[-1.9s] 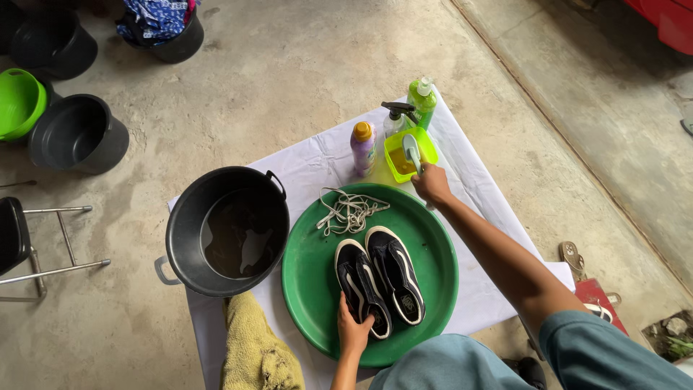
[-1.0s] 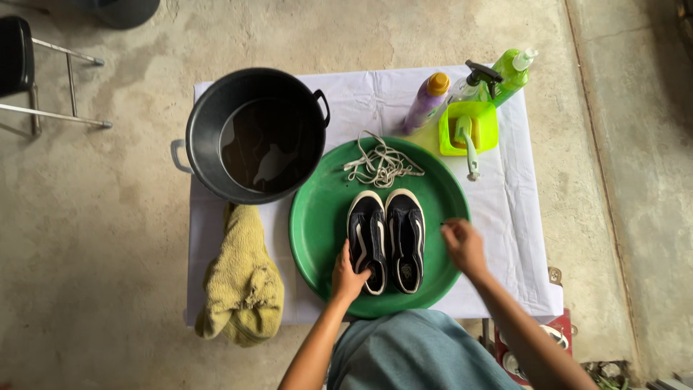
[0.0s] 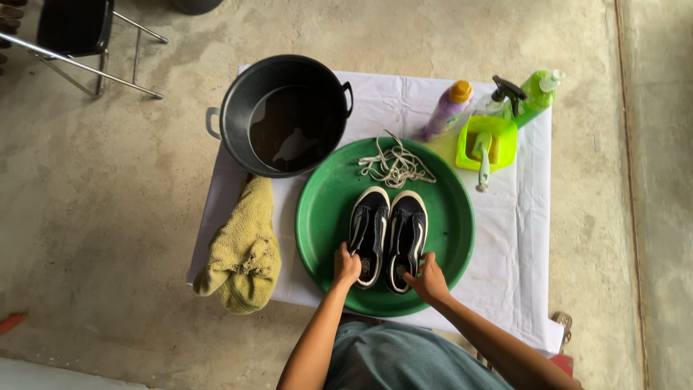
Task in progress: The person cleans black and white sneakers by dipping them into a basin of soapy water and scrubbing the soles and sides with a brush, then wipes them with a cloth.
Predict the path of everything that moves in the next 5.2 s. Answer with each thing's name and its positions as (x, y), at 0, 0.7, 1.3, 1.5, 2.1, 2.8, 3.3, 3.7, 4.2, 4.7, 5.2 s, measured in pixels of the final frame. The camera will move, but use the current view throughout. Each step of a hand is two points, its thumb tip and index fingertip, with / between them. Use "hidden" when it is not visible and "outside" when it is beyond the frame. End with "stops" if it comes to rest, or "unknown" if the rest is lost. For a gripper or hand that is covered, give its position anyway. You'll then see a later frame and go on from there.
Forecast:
black and white sneaker: (368, 236) (355, 224) (310, 164) (302, 140) (292, 140) (305, 147) (303, 144) (306, 142) (308, 140) (313, 149) (312, 149)
left hand: (354, 250)/(347, 238) (334, 246)/(340, 223) (277, 162)/(307, 163) (284, 144)/(304, 145) (281, 142)/(294, 141) (297, 145)/(309, 144) (282, 141)/(298, 142) (291, 141)/(298, 139) (299, 141)/(298, 143) (295, 137)/(304, 151) (294, 142)/(312, 158)
right hand: (406, 275)/(424, 258) (353, 230)/(366, 206) (309, 163)/(313, 155) (303, 136)/(305, 140) (342, 124)/(336, 133) (301, 109)/(309, 97) (315, 120)/(311, 128) (314, 122)/(315, 123) (317, 126)/(317, 134) (332, 138)/(332, 150) (312, 110)/(311, 113)

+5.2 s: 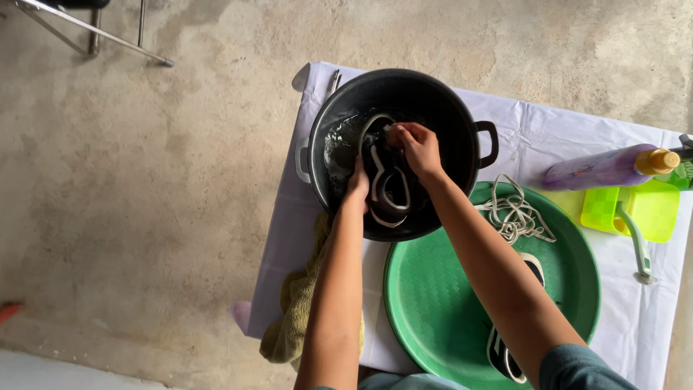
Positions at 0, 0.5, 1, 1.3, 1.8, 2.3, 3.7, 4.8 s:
black and white sneaker: (384, 170) (390, 174) (391, 176) (379, 155) (353, 148) (387, 165) (372, 147) (362, 142)
left hand: (359, 156)/(372, 171) (365, 144)/(388, 150) (378, 151)/(378, 162) (361, 151)/(371, 148) (354, 169)/(351, 150) (405, 194)/(359, 152) (406, 165)/(356, 139) (366, 155)/(353, 146)
right hand: (401, 129)/(394, 129) (400, 139)/(396, 139) (409, 133)/(396, 136) (346, 213)/(368, 172) (350, 209)/(357, 163) (413, 159)/(413, 165) (407, 161)/(397, 168) (403, 155)/(393, 158)

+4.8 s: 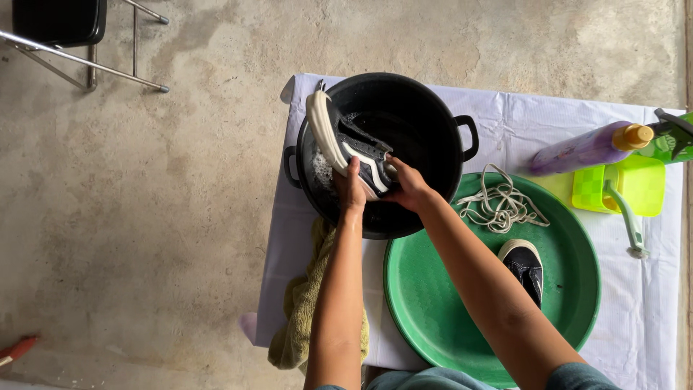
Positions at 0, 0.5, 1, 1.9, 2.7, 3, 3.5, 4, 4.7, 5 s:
black and white sneaker: (349, 147) (392, 142) (403, 136) (351, 135) (383, 163) (380, 166) (376, 164) (375, 167) (372, 152) (375, 155)
left hand: (353, 159)/(342, 152) (404, 178)/(382, 153) (400, 173)/(370, 155) (362, 166)/(349, 154) (390, 186)/(368, 155) (389, 181)/(372, 158) (386, 192)/(379, 181) (386, 180)/(378, 180) (366, 163)/(373, 162) (382, 179)/(368, 157)
right hand: (389, 155)/(381, 160) (385, 168)/(381, 165) (383, 177)/(378, 181) (405, 158)/(396, 165) (339, 185)/(353, 138) (351, 143)/(375, 91) (371, 213)/(398, 160) (372, 215)/(391, 174) (375, 221)/(400, 195) (381, 214)/(399, 198)

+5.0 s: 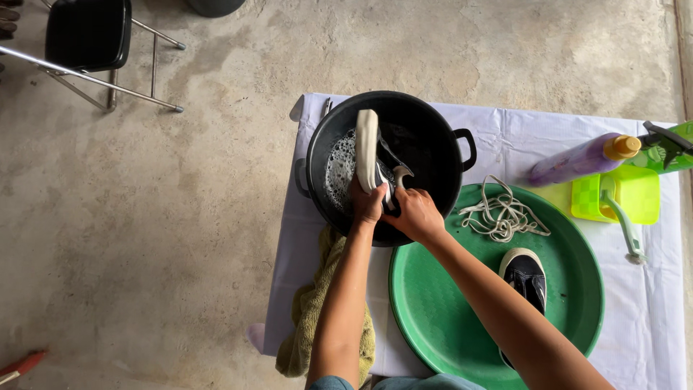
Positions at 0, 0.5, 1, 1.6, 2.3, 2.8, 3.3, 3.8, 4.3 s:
black and white sneaker: (377, 160) (408, 155) (375, 166) (370, 172) (363, 170) (350, 176) (359, 169) (368, 163) (359, 165)
left hand: (384, 183)/(371, 164) (419, 181)/(373, 143) (392, 179)/(354, 149) (347, 154)/(334, 141) (384, 190)/(378, 179) (346, 190)/(344, 180) (364, 183)/(340, 164) (380, 174)/(373, 178) (383, 175)/(378, 172)
right hand: (383, 217)/(401, 201) (386, 218)/(393, 191) (386, 210)/(401, 181) (394, 208)/(393, 177) (386, 207)/(416, 166) (394, 200)/(407, 183) (411, 193)/(416, 171) (410, 194)/(416, 164) (388, 205)/(403, 184)

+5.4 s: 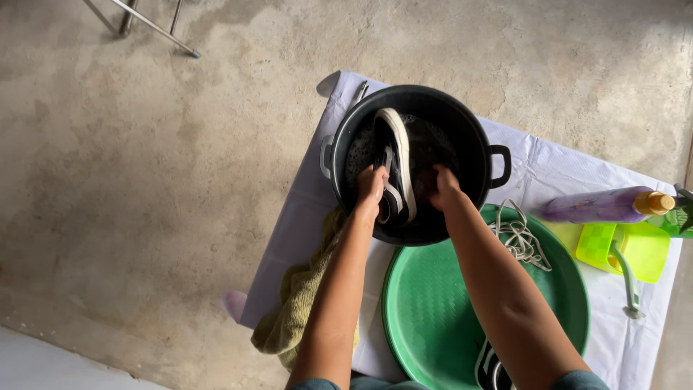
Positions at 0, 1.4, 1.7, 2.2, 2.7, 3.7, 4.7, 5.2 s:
black and white sneaker: (394, 165) (384, 155) (384, 156) (378, 163) (375, 169) (384, 169) (370, 183) (382, 176)
left hand: (384, 172)/(381, 177) (366, 168)/(370, 160) (357, 162)/(374, 157) (362, 164)/(371, 154) (385, 164)/(329, 149) (350, 148)/(324, 135) (406, 209)/(393, 189) (415, 212)/(388, 180)
right hand: (434, 163)/(423, 164) (396, 213)/(418, 176) (395, 221)/(420, 177) (400, 208)/(430, 176) (405, 212)/(431, 181) (403, 210)/(451, 181) (410, 205)/(416, 191) (435, 173)/(425, 198)

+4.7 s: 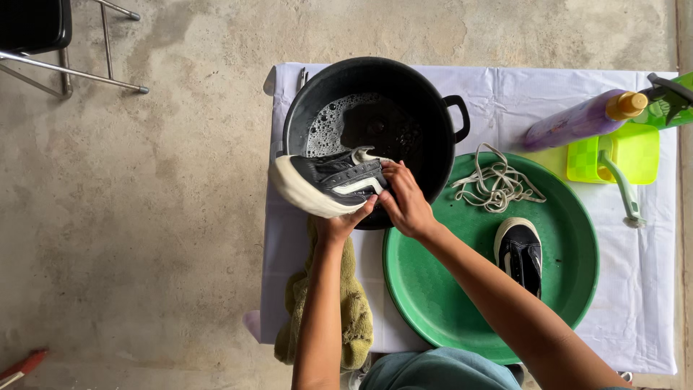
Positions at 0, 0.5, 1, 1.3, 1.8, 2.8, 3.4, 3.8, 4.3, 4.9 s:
black and white sneaker: (332, 183) (346, 169) (343, 163) (334, 166) (333, 160) (335, 177) (344, 143) (357, 156) (374, 146) (368, 153)
left hand: (375, 199)/(357, 182) (387, 198)/(350, 173) (375, 181)/(323, 171) (373, 180)/(319, 172) (373, 180)/(318, 168) (361, 198)/(329, 180) (376, 179)/(366, 183) (376, 186)/(366, 189) (400, 216)/(342, 151) (384, 195)/(355, 160)
right hand: (379, 193)/(383, 175) (399, 148)/(399, 176) (384, 149)/(384, 161) (400, 143)/(398, 156) (370, 183)/(367, 152) (372, 176)/(368, 174) (386, 162)/(395, 174) (393, 168)/(387, 149) (401, 153)/(403, 168) (400, 146)/(392, 153)

